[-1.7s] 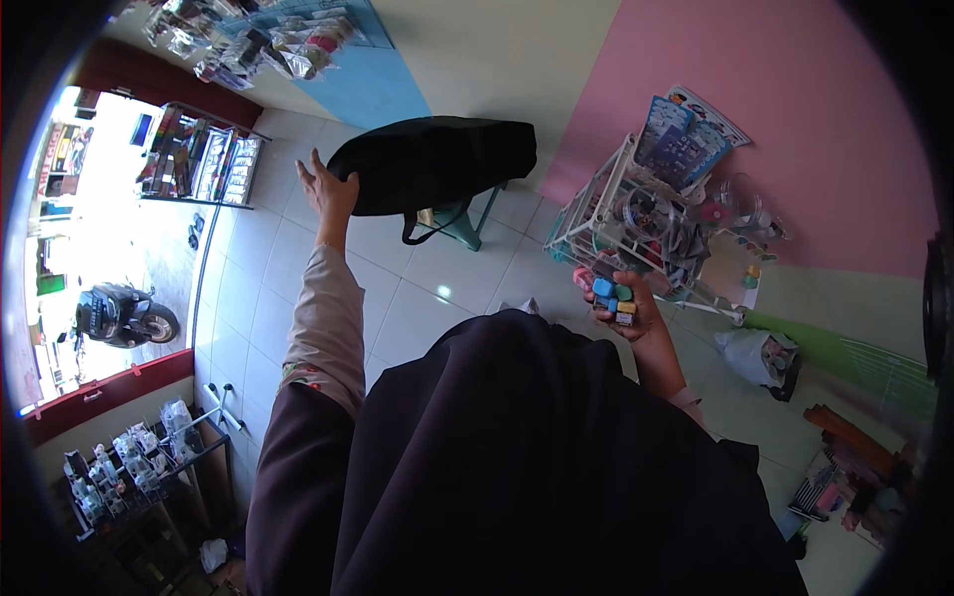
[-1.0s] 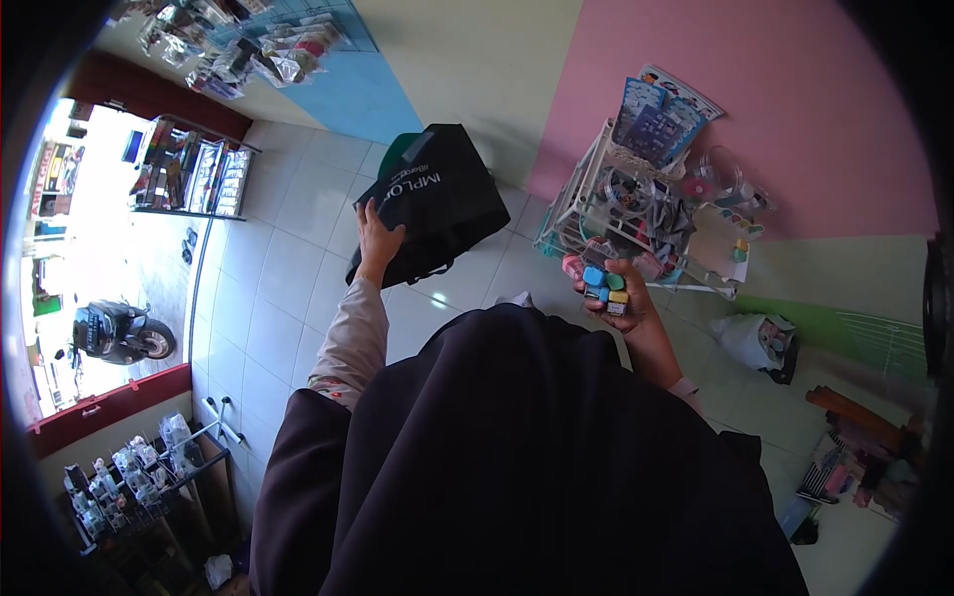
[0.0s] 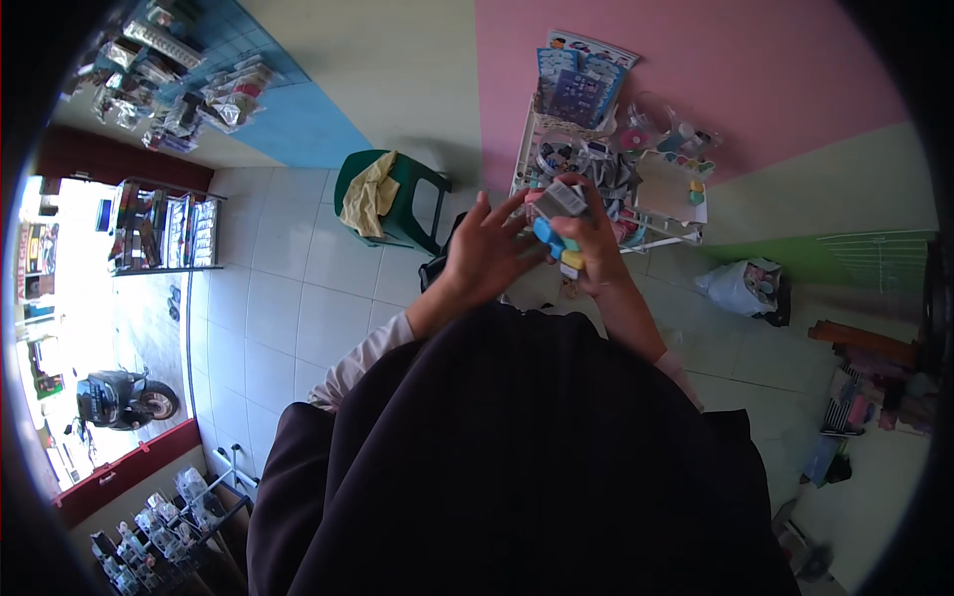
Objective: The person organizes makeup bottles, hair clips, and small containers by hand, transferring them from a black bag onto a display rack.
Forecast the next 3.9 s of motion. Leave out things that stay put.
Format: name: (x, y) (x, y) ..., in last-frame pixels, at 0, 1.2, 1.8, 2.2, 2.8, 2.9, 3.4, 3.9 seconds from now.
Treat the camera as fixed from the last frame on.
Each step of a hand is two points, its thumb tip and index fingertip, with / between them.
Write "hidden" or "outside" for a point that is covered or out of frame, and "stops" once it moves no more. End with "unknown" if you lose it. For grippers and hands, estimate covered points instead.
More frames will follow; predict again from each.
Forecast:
dark makeup compact: (563, 198) (707, 195) (632, 181) (641, 181) (656, 181) stops
dark makeup compact: hidden (650, 227) (622, 232) (622, 214) (645, 266) (645, 266) (678, 184) (655, 195)
yellow-capped small bottle: (571, 262) (663, 270) (640, 270) (642, 252) (645, 307) stops
green-capped small bottle: hidden (664, 226) (635, 222) (636, 207) (649, 238) (651, 243) (661, 269) (653, 267)
green-capped small bottle: hidden (645, 259) (622, 261) (623, 244) (633, 292) stops
pink-capped small bottle: (534, 198) hidden hidden hidden hidden hidden (652, 260) (644, 258)
blue-capped small bottle: (544, 231) (667, 249) (641, 245) (643, 227) (652, 258) (653, 263) (659, 288) (652, 286)
blue-capped small bottle: (556, 249) (654, 244) (627, 245) (627, 225) (636, 254) (637, 259) (644, 283) (636, 282)
left hand: (476, 191)/(525, 192) (640, 207)/(663, 212) (610, 209)/(636, 207) (610, 192)/(634, 191) (629, 251)/(653, 253) (627, 253)/(651, 257) (640, 246)/(664, 257) (632, 245)/(657, 253)
right hand: (560, 222)/(558, 187) (708, 197)/(718, 192) (642, 182)/(653, 179) (681, 192)/(680, 183) (652, 273)/(648, 259) (656, 270)/(654, 254) (677, 186)/(677, 178) (653, 189)/(654, 177)

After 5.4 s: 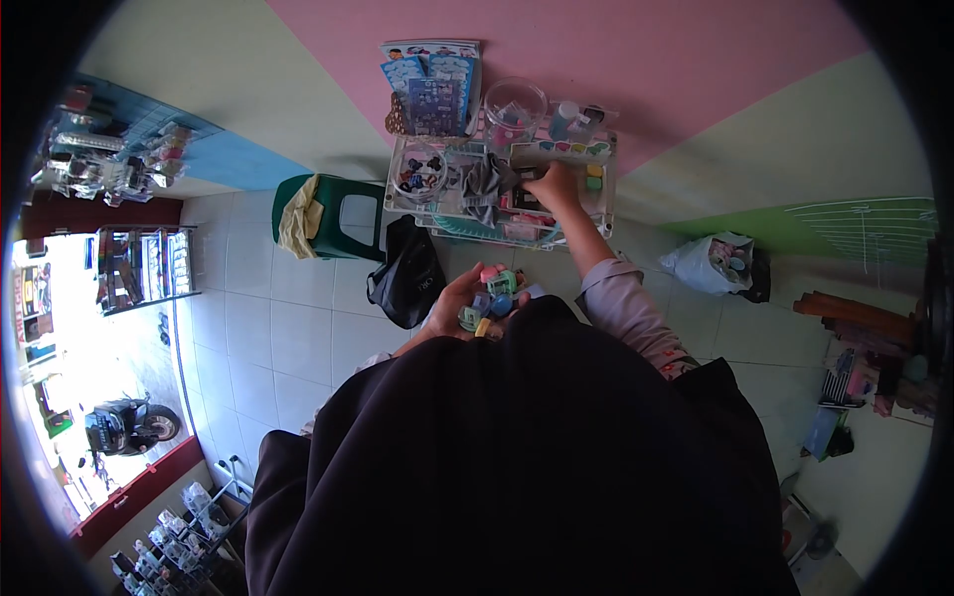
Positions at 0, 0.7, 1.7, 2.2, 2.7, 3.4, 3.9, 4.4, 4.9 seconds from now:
yellow-capped small bottle: (486, 328) (489, 327) (490, 298) (573, 225) (572, 176) (567, 169) (579, 201) (518, 254) (610, 198)
green-capped small bottle: (504, 282) (504, 281) (486, 250) (468, 253) (452, 263) (456, 253) (471, 245) (488, 260) (598, 194)
green-capped small bottle: (470, 317) (471, 314) (464, 287) (448, 289) (435, 299) (439, 293) (453, 285) (466, 292) (469, 297)
pink-capped small bottle: (490, 274) (491, 272) hidden hidden hidden hidden (458, 243) (473, 252) (484, 257)
blue-capped small bottle: (501, 305) (503, 303) (491, 269) (474, 274) (460, 283) (462, 275) (475, 267) (488, 283) (492, 284)
blue-capped small bottle: (481, 301) (483, 300) (472, 269) (455, 273) (441, 283) (444, 276) (456, 268) (468, 276) (470, 280)
left hand: (474, 261)/(504, 268) (478, 258)/(510, 266) (463, 240)/(494, 240) (447, 244)/(469, 239) (431, 254)/(449, 247) (431, 246)/(451, 240) (444, 235)/(467, 228) (458, 242)/(484, 240) (471, 248)/(497, 246)
right hand: (518, 184)/(541, 173) (529, 175)/(544, 172) (493, 320)/(492, 281) (558, 240)/(570, 217) (568, 183)/(575, 167) (568, 179)/(572, 163) (574, 204)/(570, 189) (492, 272)/(501, 247) (595, 202)/(598, 184)

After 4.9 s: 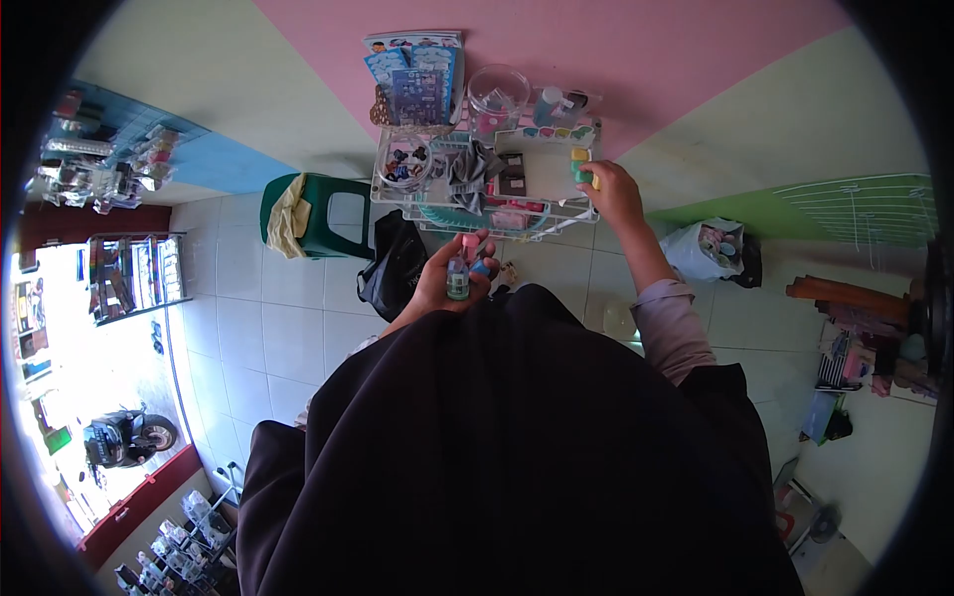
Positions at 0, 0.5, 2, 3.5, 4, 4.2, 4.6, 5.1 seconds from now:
yellow-capped small bottle: (596, 180) (599, 178) (586, 198) hidden (544, 240) (545, 247) (597, 186) (571, 217)
green-capped small bottle: (584, 177) (581, 176) (571, 196) (564, 152) stops
green-capped small bottle: (458, 283) (459, 283) (482, 288) (472, 295) (487, 291) (489, 292) (488, 290) (478, 281)
pink-capped small bottle: (471, 241) (482, 243) (510, 247) (496, 253) (516, 245) (520, 247) (578, 181) (580, 174)
blue-capped small bottle: (458, 265) (460, 266) (489, 270) (477, 275) (492, 274) (496, 274) (495, 272) (481, 263)
left hand: (458, 234)/(484, 231) (463, 234)/(488, 237) (491, 231)/(518, 245) (474, 237)/(506, 248) (496, 235)/(518, 251) (498, 235)/(521, 253) (495, 233)/(528, 249) (482, 228)/(513, 237)
right hand: (581, 186)/(584, 167) (576, 179)/(585, 170) (560, 200)/(563, 192) (557, 157)/(559, 149) (527, 259)/(512, 233) (527, 268)/(524, 242) (569, 195)/(578, 179) (576, 182)/(585, 168)

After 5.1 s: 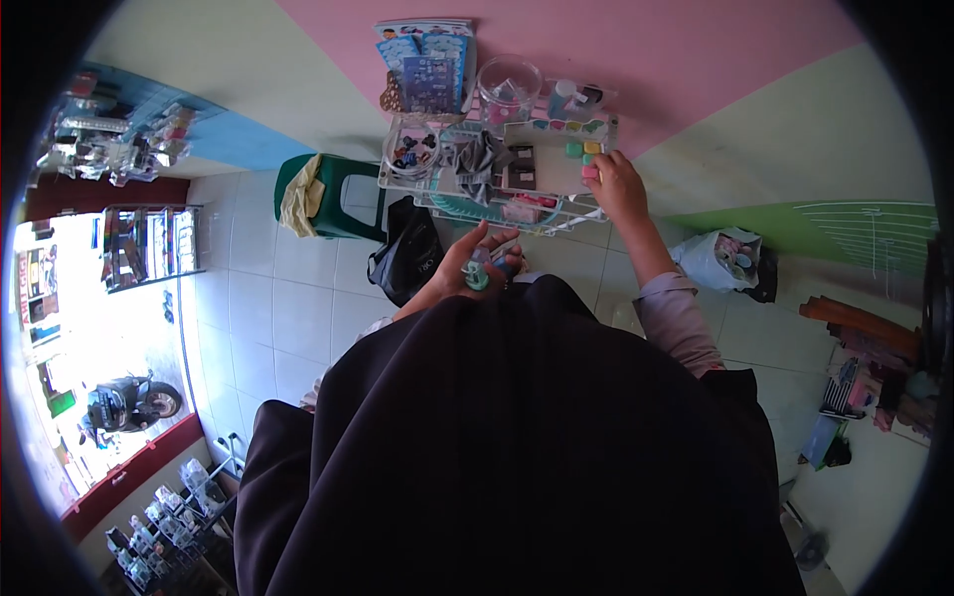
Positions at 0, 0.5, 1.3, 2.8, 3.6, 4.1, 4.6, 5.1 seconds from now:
yellow-capped small bottle: (574, 216) (538, 252) (606, 197) (617, 158) (603, 164) (594, 167) (584, 191) (571, 220)
green-capped small bottle: (475, 274) (489, 268) (482, 276) (474, 273) (491, 267) (492, 269) (487, 267) (506, 235)
blue-capped small bottle: hidden (513, 255) (595, 186) stops
blue-capped small bottle: (480, 256) (488, 250) (497, 260) (490, 255) (511, 246) (578, 160) stops
left hand: (483, 221)/(514, 231) (494, 219)/(523, 231) (491, 230)/(510, 245) (479, 228)/(503, 237) (493, 224)/(509, 242) (490, 228)/(511, 245) (482, 230)/(502, 243) (493, 218)/(504, 214)
right hand: (586, 180)/(596, 165) (526, 261)/(516, 239) (595, 195)/(593, 175) (616, 163)/(616, 151) (516, 259)/(514, 232) (573, 172)/(578, 157) (577, 168)/(579, 153) (546, 232)/(540, 206)

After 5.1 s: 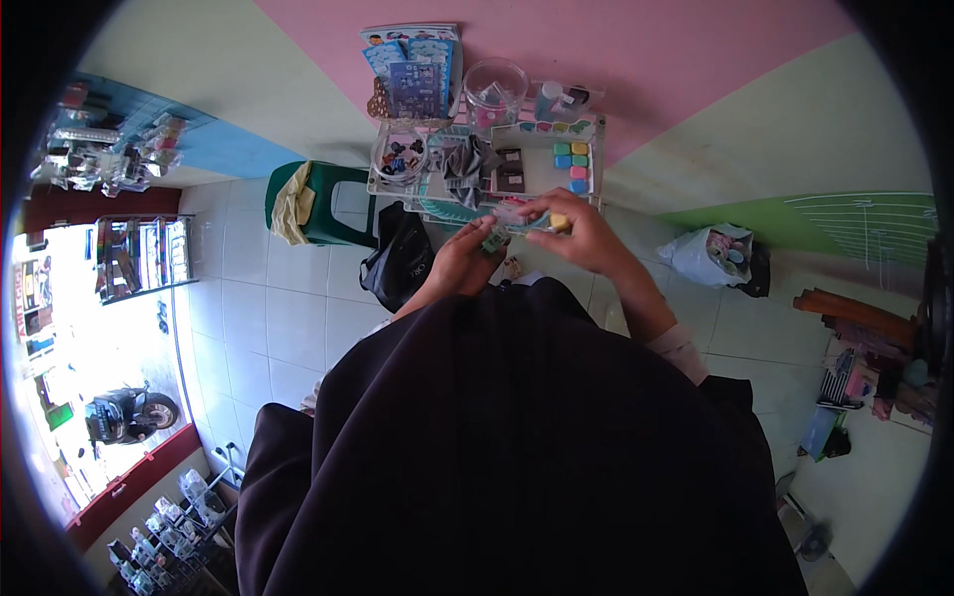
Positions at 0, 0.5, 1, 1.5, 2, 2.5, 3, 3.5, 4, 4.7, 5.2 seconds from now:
black tote bag: (396, 256) (396, 256) (396, 256) (396, 256) (396, 256) (396, 256) (396, 256) (396, 256) (388, 261) (361, 337) (328, 350)
yellow-capped small bottle: (559, 222) (543, 226) (578, 176) (563, 175) stops
green-capped small bottle: (495, 238) (504, 232) (484, 252) (466, 270) (449, 278) (431, 279) hidden hidden hidden hidden hidden
left hand: (481, 222)/(492, 217) (501, 234)/(510, 221) (487, 239)/(496, 232) (465, 258)/(477, 251) (447, 264)/(456, 256) (425, 264)/(436, 257) (355, 296)/(356, 292) (380, 325)/(363, 318) (385, 301)/(365, 301) (330, 387)/(334, 380) (319, 381)/(320, 383)
right hand: (534, 234)/(528, 209) (520, 236)/(517, 212) (566, 186)/(575, 171) (563, 181)/(563, 167) (571, 186)/(584, 170) (570, 183)/(592, 168) (377, 282)/(383, 269) (404, 264)/(390, 248) (369, 238)/(365, 237) (412, 250)/(407, 240) (421, 258)/(416, 253)

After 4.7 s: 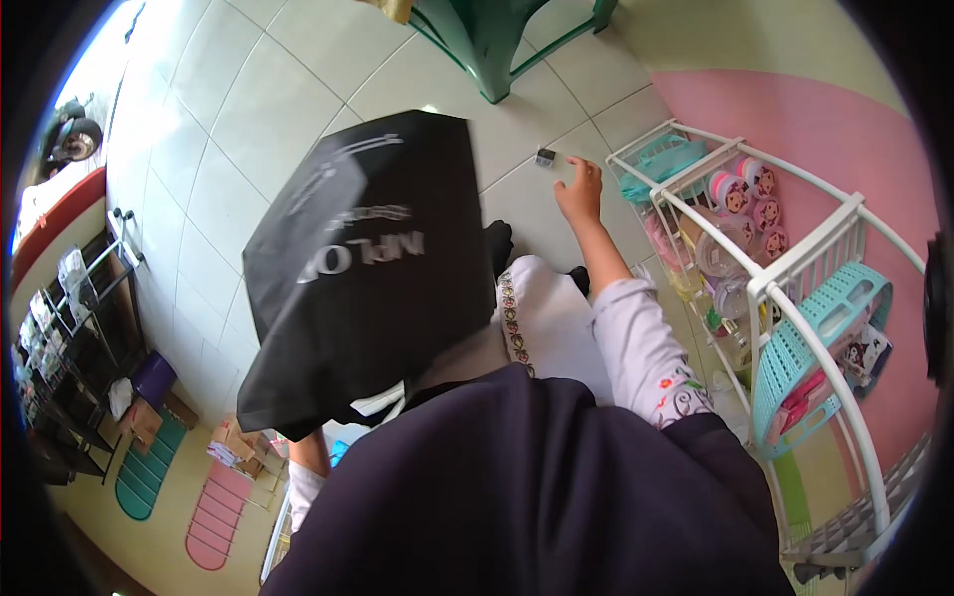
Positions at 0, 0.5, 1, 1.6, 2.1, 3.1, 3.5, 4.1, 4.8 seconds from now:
black tote bag: (370, 268) (294, 263) (289, 317) (388, 429) (649, 500) (590, 517) (607, 529) (597, 525) (645, 525)
dark makeup compact: (546, 156) (542, 153) (519, 215) hidden (830, 551) (836, 517) (840, 511) stops
left hand: (273, 370)/(285, 358) (254, 347)/(255, 359) (214, 438)/(214, 453) outside outside outside outside outside outside
right hand: (564, 179)/(570, 158) (540, 171)/(539, 156) (506, 229)/(511, 200) unknown

